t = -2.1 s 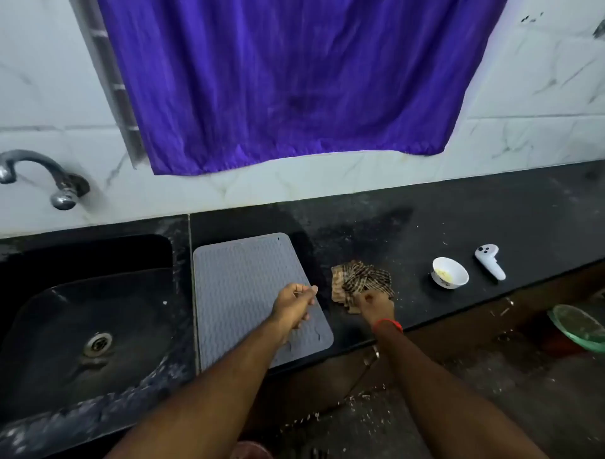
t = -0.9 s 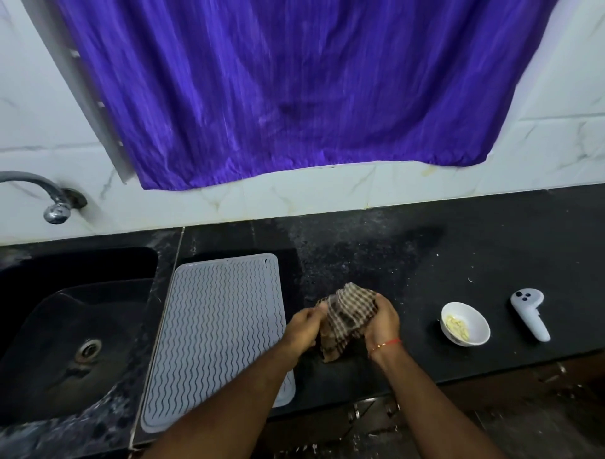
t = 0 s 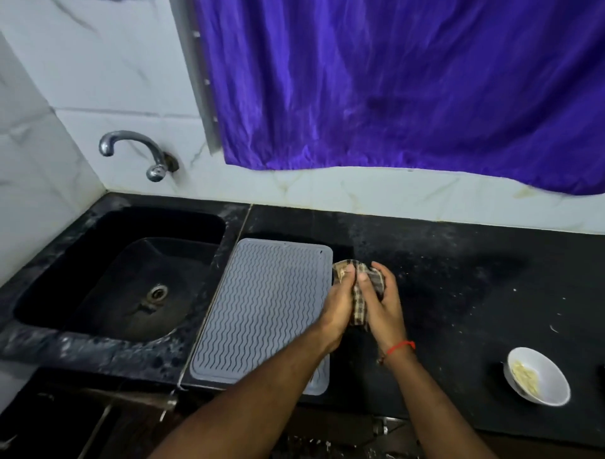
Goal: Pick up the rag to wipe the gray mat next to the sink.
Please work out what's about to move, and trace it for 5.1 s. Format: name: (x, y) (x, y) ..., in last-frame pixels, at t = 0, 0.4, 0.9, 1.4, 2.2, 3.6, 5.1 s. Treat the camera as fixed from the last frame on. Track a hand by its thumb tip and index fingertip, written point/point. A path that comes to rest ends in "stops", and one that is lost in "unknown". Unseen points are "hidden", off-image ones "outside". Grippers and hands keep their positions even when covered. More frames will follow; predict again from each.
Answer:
brown checkered rag: (358, 290) (331, 295) (278, 295) (247, 309) (201, 347) (208, 333) (203, 306)
left hand: (352, 270)/(370, 279) (303, 282)/(298, 278) (272, 275)/(282, 281) (206, 331)/(205, 326) (207, 363)/(158, 335) (213, 366)/(162, 325) (212, 360)/(172, 331)
right hand: (359, 277)/(366, 263) (330, 276)/(339, 261) (275, 281)/(275, 270) (240, 302)/(249, 288) (217, 348)/(201, 356) (229, 333)/(208, 336) (218, 311)/(206, 307)

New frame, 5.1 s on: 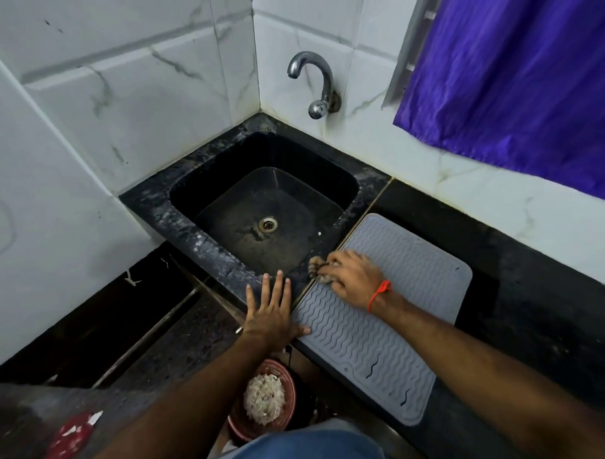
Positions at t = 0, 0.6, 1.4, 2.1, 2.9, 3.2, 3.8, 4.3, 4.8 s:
brown checkered rag: (321, 270) (303, 327) (300, 326) (352, 268) (324, 289) (327, 281) (358, 236) (378, 211) (352, 242)
left hand: (312, 327)/(285, 278) (311, 341)/(283, 283) (309, 344)/(280, 277) (310, 343)/(282, 280) (299, 332)/(318, 302) (304, 324)/(312, 309) (309, 320)/(316, 307) (314, 317)/(313, 304) (325, 325)/(319, 304)
right hand: (333, 283)/(323, 272) (318, 339)/(302, 326) (307, 335)/(298, 324) (358, 282)/(346, 267) (334, 301)/(318, 289) (341, 291)/(322, 281) (366, 245)/(354, 238) (386, 216)/(381, 215) (355, 252)/(344, 239)

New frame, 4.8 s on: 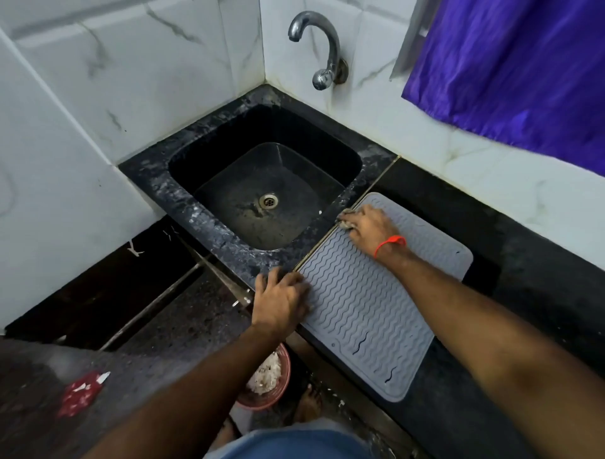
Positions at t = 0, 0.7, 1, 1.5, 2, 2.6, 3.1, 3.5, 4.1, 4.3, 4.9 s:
brown checkered rag: (349, 220) (298, 309) (312, 291) (299, 297) (355, 228) (382, 190) (307, 312) (317, 299) (365, 234) (382, 212) (320, 284)
left hand: (314, 301)/(310, 280) (301, 320)/(283, 274) (306, 318)/(282, 273) (308, 315)/(273, 263) (308, 317)/(293, 268) (307, 318)/(292, 268) (283, 309)/(283, 269) (300, 319)/(289, 268) (307, 324)/(292, 269) stops
right hand: (351, 230)/(341, 216) (301, 319)/(287, 303) (322, 304)/(306, 292) (308, 301)/(295, 296) (365, 238)/(351, 232) (386, 196)/(382, 187) (309, 322)/(297, 302) (322, 309)/(311, 296) (368, 244)/(362, 233) (388, 220)/(379, 211) (320, 292)/(308, 271)

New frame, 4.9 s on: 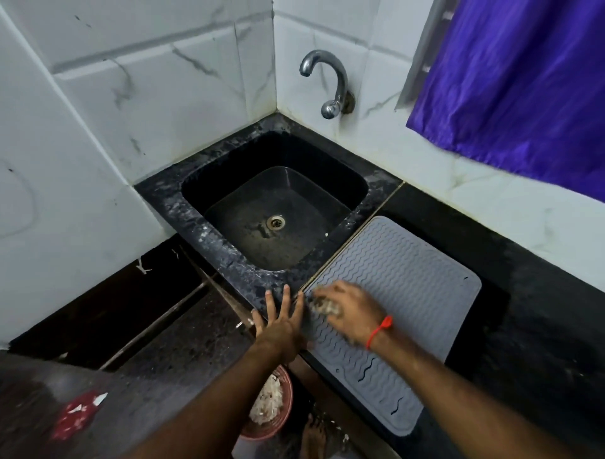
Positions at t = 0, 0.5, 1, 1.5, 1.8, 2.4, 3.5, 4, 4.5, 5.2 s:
brown checkered rag: (325, 307) (324, 338) (373, 277) (329, 329) (341, 303) (353, 280) (398, 225) (347, 308) (319, 342) (330, 337)
left hand: (310, 345)/(301, 292) (304, 346)/(300, 292) (312, 345)/(306, 289) (320, 346)/(308, 280) (327, 350)/(307, 279) (355, 323)/(322, 275) (350, 323)/(326, 280) (334, 349)/(297, 296) (327, 357)/(298, 303) (332, 359)/(299, 302)
right hand: (326, 314)/(314, 292) (335, 350)/(319, 330) (374, 284)/(362, 267) (325, 344)/(319, 329) (349, 318)/(336, 302) (354, 290)/(344, 268) (401, 228)/(400, 222) (341, 315)/(336, 292) (320, 357)/(311, 340) (326, 343)/(319, 329)

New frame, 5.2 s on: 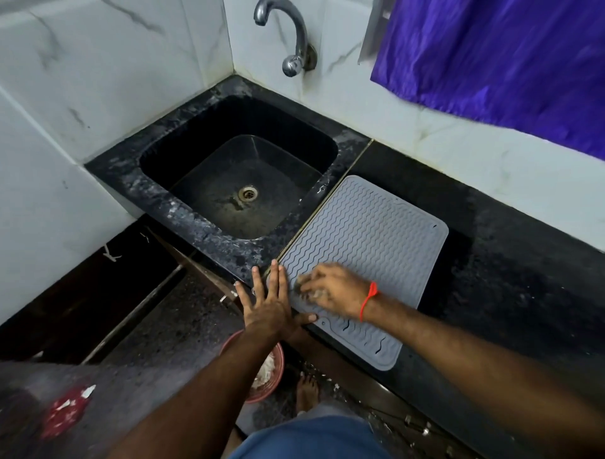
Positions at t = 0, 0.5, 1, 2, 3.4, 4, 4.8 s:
brown checkered rag: (313, 293) (363, 235) (320, 273) (361, 218) (318, 299) (357, 222) (346, 245)
left hand: (317, 313)/(280, 265) (320, 315)/(280, 265) (329, 306)/(292, 252) (331, 304)/(292, 251) (335, 325)/(289, 268) (334, 331)/(292, 262) (339, 324)/(290, 261)
right hand: (311, 299)/(302, 288) (363, 234)/(358, 225) (323, 290)/(312, 276) (361, 227)/(354, 213) (318, 303)/(309, 292) (363, 234)/(358, 226) (348, 256)/(342, 243)

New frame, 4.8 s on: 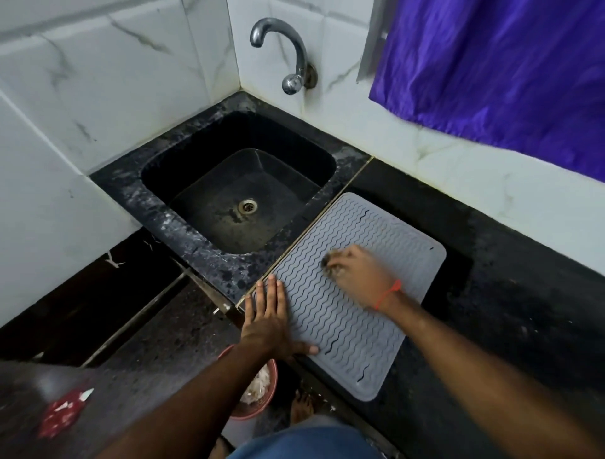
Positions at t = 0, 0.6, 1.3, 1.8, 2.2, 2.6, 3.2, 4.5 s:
brown checkered rag: (333, 266) (320, 321) (324, 309) (316, 321) (358, 250) (390, 213) (373, 207) (329, 332)
left hand: (320, 350)/(276, 280) (319, 354)/(276, 290) (328, 344)/(283, 278) (331, 349)/(293, 276) (332, 352)/(296, 276) (331, 350)/(298, 274) (330, 351)/(298, 276) (335, 365)/(283, 298)
right hand: (334, 278)/(329, 264) (327, 339)/(319, 322) (321, 327)/(320, 293) (323, 338)/(311, 319) (369, 264)/(359, 249) (396, 220)/(390, 209) (376, 210)/(372, 199) (336, 353)/(327, 332)

